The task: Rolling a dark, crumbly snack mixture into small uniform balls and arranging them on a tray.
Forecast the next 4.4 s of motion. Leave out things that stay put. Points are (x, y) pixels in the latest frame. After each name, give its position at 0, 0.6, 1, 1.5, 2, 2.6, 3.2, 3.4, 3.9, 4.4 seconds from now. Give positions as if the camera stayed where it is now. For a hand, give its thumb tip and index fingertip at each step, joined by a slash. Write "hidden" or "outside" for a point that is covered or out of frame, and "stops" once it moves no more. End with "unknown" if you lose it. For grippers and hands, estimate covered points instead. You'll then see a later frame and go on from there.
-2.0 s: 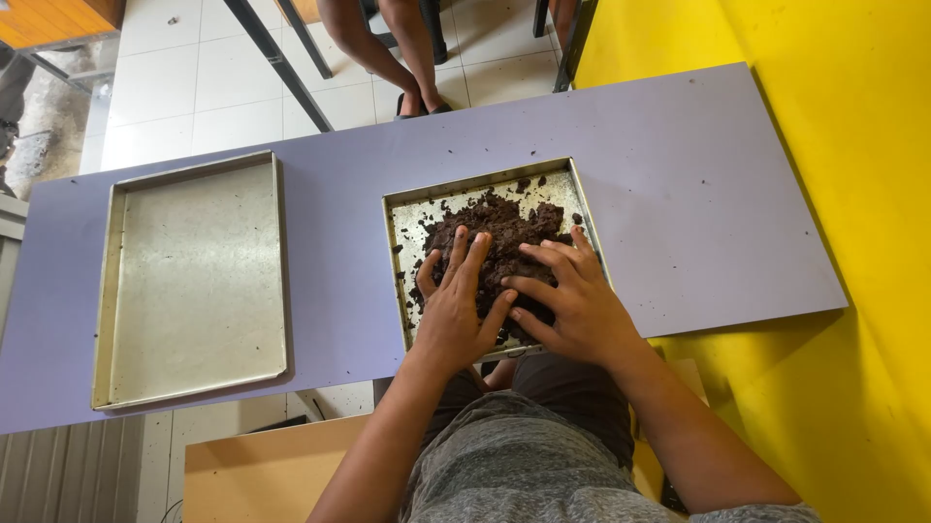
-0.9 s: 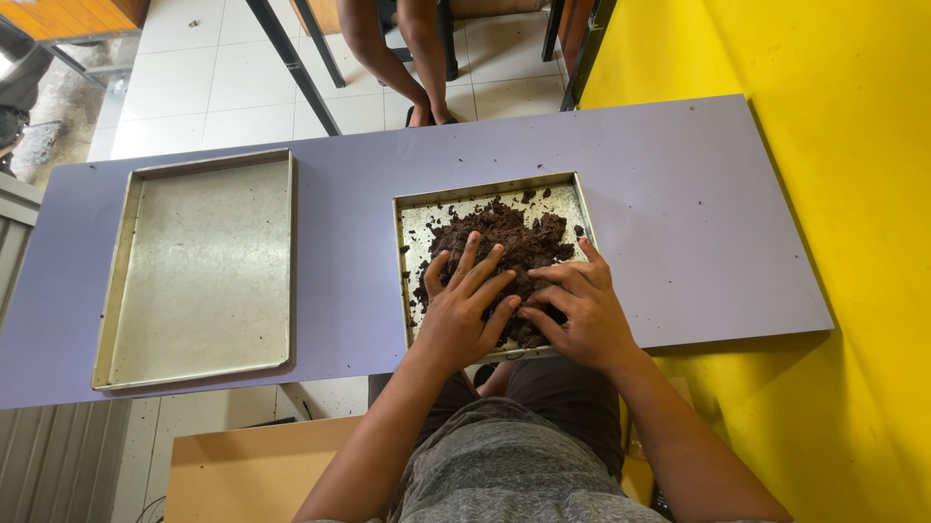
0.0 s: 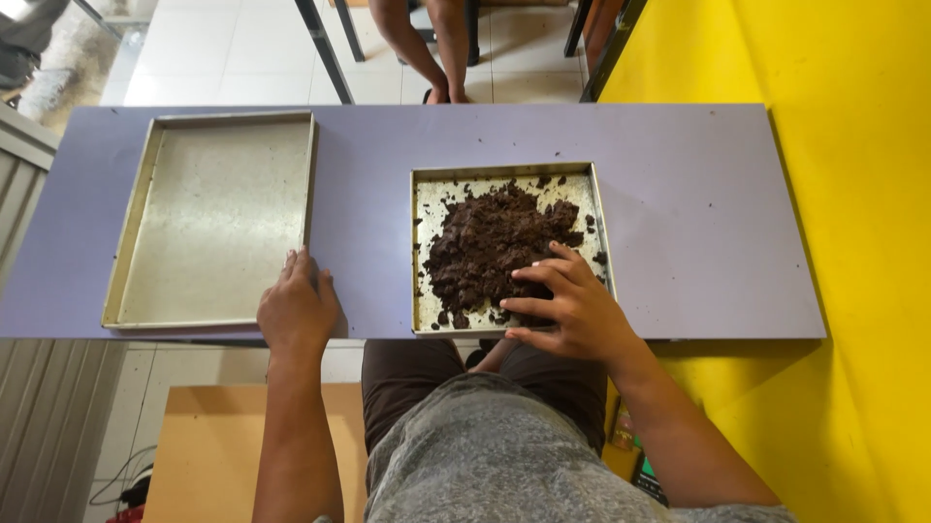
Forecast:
large rectangular metal tray: (215, 221) (264, 234) stops
small dark snack ball: hidden hidden hidden (564, 248) (554, 215) (521, 230) (530, 242) (529, 239) (538, 220) hidden
left hand: (326, 277)/(306, 251) (373, 289)/(361, 262) (484, 258)/(475, 225) (520, 251)/(513, 224) (528, 257)/(523, 210) (514, 244)/(516, 219) (521, 252)/(521, 224) (521, 252)/(520, 228) (513, 237)/(511, 211) (423, 177)/(488, 152)
right hand: (504, 328)/(503, 304) (486, 311)/(492, 305) (536, 266)/(535, 231) (549, 264)/(555, 239) (550, 222)/(550, 207) (526, 241)/(528, 213) (528, 246)/(531, 230) (532, 244)/(534, 231) (531, 223)/(536, 208) (484, 285)/(473, 236)

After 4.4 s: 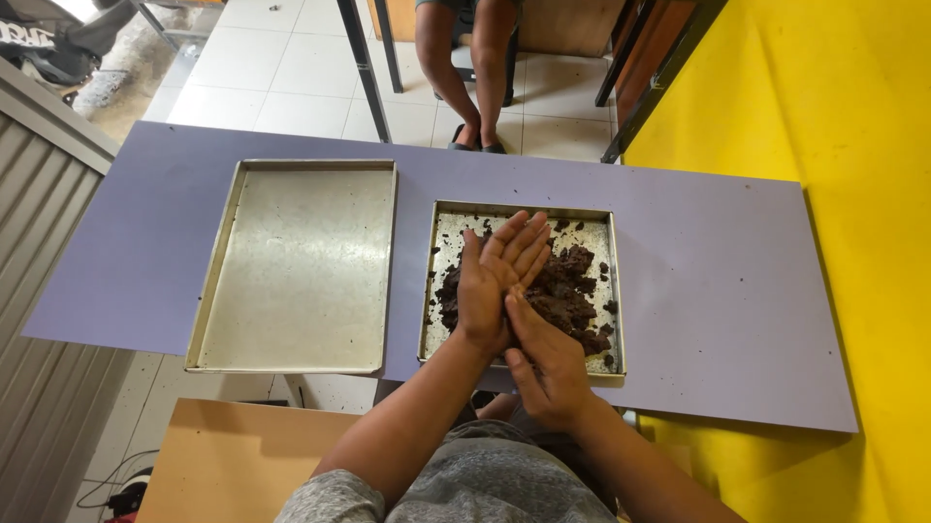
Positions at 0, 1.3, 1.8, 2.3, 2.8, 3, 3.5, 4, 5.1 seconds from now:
left hand: (462, 234)/(526, 213) (459, 267)/(536, 236) (443, 242)/(506, 216) (471, 248)/(561, 227) (436, 251)/(509, 210) (434, 251)/(505, 205) (448, 240)/(530, 204) (482, 329)/(539, 237) (487, 270)/(566, 240)
right hand: (513, 348)/(506, 299) (528, 332)/(520, 281) (525, 363)/(495, 325) (460, 385)/(436, 290) (470, 348)/(445, 273) (471, 376)/(420, 304) (461, 396)/(423, 308) (465, 357)/(438, 265) (465, 366)/(448, 270)

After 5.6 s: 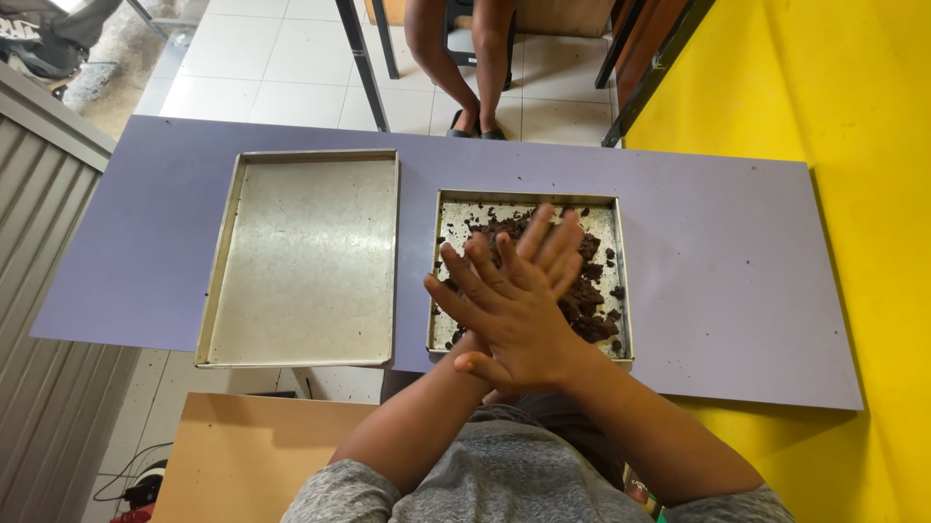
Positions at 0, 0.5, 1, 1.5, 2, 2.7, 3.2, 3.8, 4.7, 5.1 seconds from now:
left hand: (453, 236)/(531, 199) (486, 252)/(555, 218) (471, 242)/(558, 215) (470, 328)/(465, 213) (456, 204)/(528, 164) (462, 207)/(534, 169) (469, 219)/(546, 185) (556, 247)/(625, 183) (457, 225)/(544, 194) (455, 221)/(551, 193)
right hand: (449, 366)/(422, 276) (451, 325)/(442, 239) (489, 307)/(490, 220) (468, 324)/(448, 236) (581, 261)/(533, 171) (538, 353)/(514, 293) (549, 325)/(538, 260) (516, 380)/(478, 305) (475, 441)/(423, 357) (479, 424)/(435, 324)

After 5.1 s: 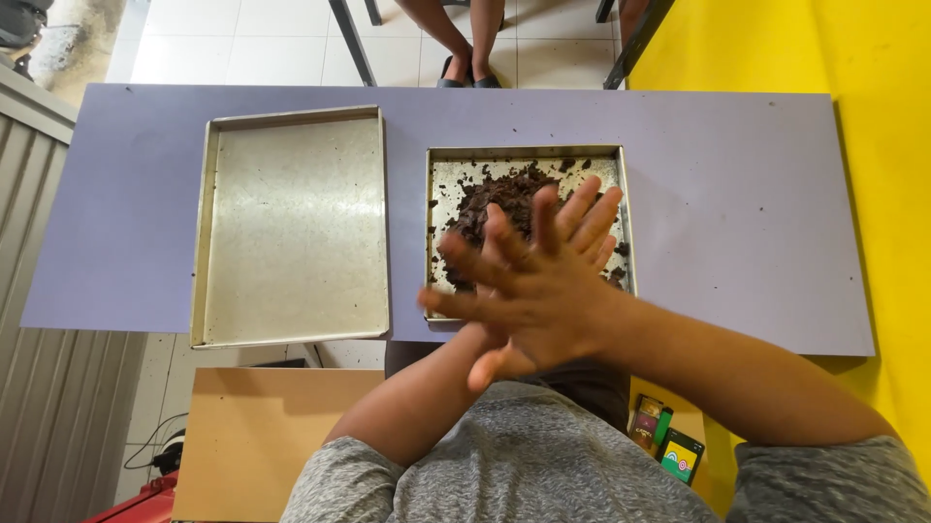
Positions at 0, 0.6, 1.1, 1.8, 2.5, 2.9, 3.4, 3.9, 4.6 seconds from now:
left hand: (442, 181)/(546, 143) (465, 211)/(563, 169) (380, 278)/(444, 185) (501, 212)/(563, 191) (410, 130)/(421, 153) (334, 170)/(342, 163) (354, 137)/(354, 126) (382, 136)/(381, 112) (464, 230)/(456, 214)
right hand: (477, 396)/(424, 297) (473, 406)/(406, 339) (471, 394)/(412, 324) (538, 347)/(496, 246) (676, 195)/(724, 151) (676, 201)/(720, 154) (663, 207)/(683, 165) (655, 206)/(645, 189) (596, 213)/(584, 179)

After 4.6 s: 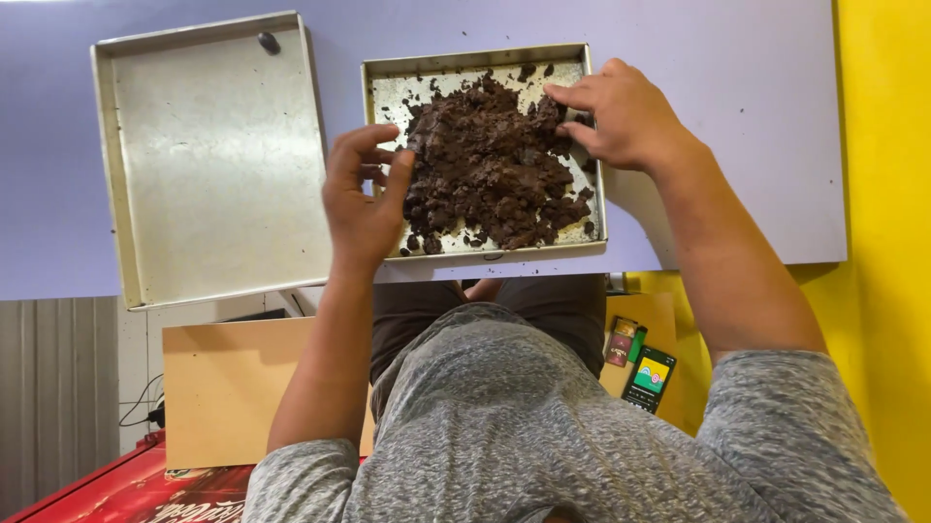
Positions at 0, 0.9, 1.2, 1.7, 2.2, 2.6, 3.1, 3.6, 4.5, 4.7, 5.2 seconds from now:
small dark snack ball: hidden (564, 114) (556, 99) (512, 130) (514, 133) (523, 125) hidden hidden hidden hidden hidden
left hand: (406, 155)/(395, 137) (446, 176)/(442, 166) (460, 168)/(461, 159) (498, 134)/(495, 107) (493, 129)/(499, 111) (485, 107)/(478, 111) (384, 79)/(458, 38) (442, 100)/(534, 72) (378, 93)/(464, 15) (418, 313)/(347, 176) (364, 101)/(459, 30)
right hand: (562, 127)/(548, 88) (566, 120)/(569, 104) (555, 107)/(561, 95) (505, 140)/(518, 98) (514, 136)/(516, 119) (520, 130)/(523, 108) (454, 215)/(439, 148) (468, 179)/(446, 100) (439, 190)/(391, 100) (419, 262)/(355, 152) (422, 277)/(368, 182)

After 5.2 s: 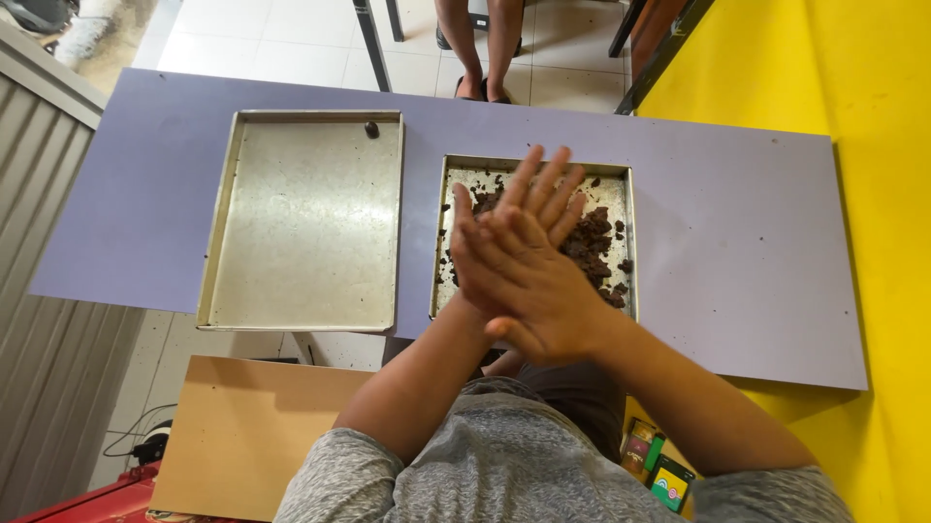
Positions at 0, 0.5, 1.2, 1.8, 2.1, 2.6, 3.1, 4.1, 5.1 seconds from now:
left hand: (458, 184)/(541, 145) (519, 202)/(553, 167) (444, 207)/(490, 157) (539, 227)/(579, 193) (490, 218)/(519, 194) (536, 237)/(566, 200) (541, 244)/(568, 205) (463, 172)/(553, 139) (468, 238)/(516, 180)
right hand: (487, 330)/(457, 245) (521, 258)/(494, 191) (484, 297)/(476, 231) (498, 261)/(506, 166) (483, 282)/(478, 187) (508, 320)/(475, 210) (508, 312)/(468, 216) (461, 363)/(406, 281) (476, 312)/(453, 202)

